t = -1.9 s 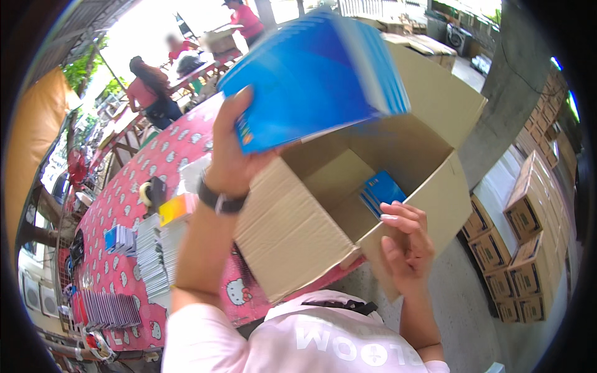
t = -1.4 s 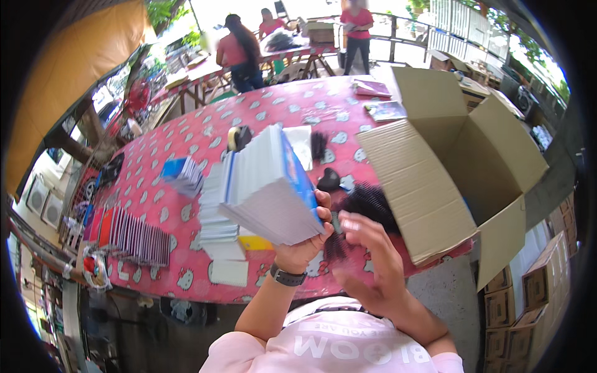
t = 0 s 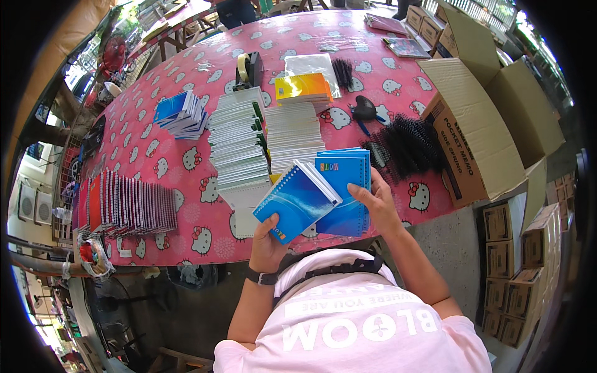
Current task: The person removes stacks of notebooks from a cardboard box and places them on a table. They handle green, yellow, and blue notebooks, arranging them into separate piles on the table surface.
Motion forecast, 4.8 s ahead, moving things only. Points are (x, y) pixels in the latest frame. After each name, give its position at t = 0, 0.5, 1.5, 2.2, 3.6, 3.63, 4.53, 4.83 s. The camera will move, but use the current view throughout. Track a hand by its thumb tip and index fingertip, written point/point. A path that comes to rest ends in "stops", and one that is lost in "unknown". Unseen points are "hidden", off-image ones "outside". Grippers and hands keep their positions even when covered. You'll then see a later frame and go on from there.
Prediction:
thick stack of blue spiral notebooks: (317, 196) (322, 198) (332, 201) (328, 202) (333, 214) (335, 214) (341, 213) (343, 218)
left hand: (275, 211)/(285, 196) (288, 209)/(295, 202) (302, 213)/(311, 206) (302, 218)/(309, 210) (318, 230)/(298, 185) (320, 231)/(302, 185) (336, 243)/(310, 191) (337, 243)/(310, 194)
right hand: (352, 186)/(351, 170) (346, 192)/(353, 174) (357, 190)/(361, 177) (345, 198)/(356, 174) (354, 217)/(351, 201) (355, 215)/(352, 201) (373, 222)/(373, 189) (360, 252)/(370, 196)

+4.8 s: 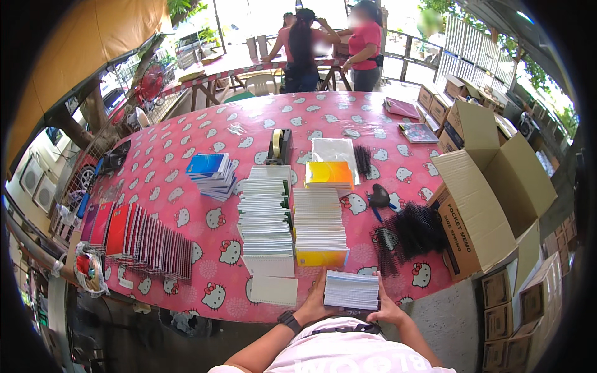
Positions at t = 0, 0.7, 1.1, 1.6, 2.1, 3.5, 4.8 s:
thick stack of blue spiral notebooks: (352, 290) (291, 266) (205, 210) (215, 203) (215, 197) stops
left hand: (343, 312)/(323, 267) (282, 287)/(254, 245) (198, 215)/(190, 206) (202, 203)/(189, 202) (202, 197)/(211, 201) (479, 236)/(469, 235) (490, 229)/(480, 230)
right hand: (365, 320)/(377, 272) (323, 300)/(329, 253) (328, 275)/(325, 258) (330, 272)/(327, 262) (362, 286)/(359, 269) (502, 255)/(507, 241) (504, 258)/(511, 244)

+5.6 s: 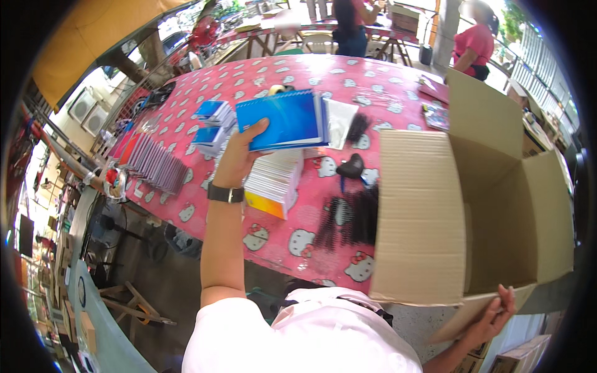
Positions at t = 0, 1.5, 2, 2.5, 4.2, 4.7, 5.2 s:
thin stack of blue spiral notebooks: (283, 121) (208, 127) hidden hidden hidden hidden hidden
open cardboard box: (476, 219) (481, 228) (509, 310) outside hidden hidden (509, 368)
left hand: (263, 118)/(269, 116) (199, 125)/(185, 131) (303, 141)/(285, 126) (439, 311)/(449, 307) (414, 316)/(426, 305) (412, 317)/(424, 306) (417, 316)/(428, 306)
right hand: (498, 301)/(507, 290) (483, 303)/(475, 310) unknown

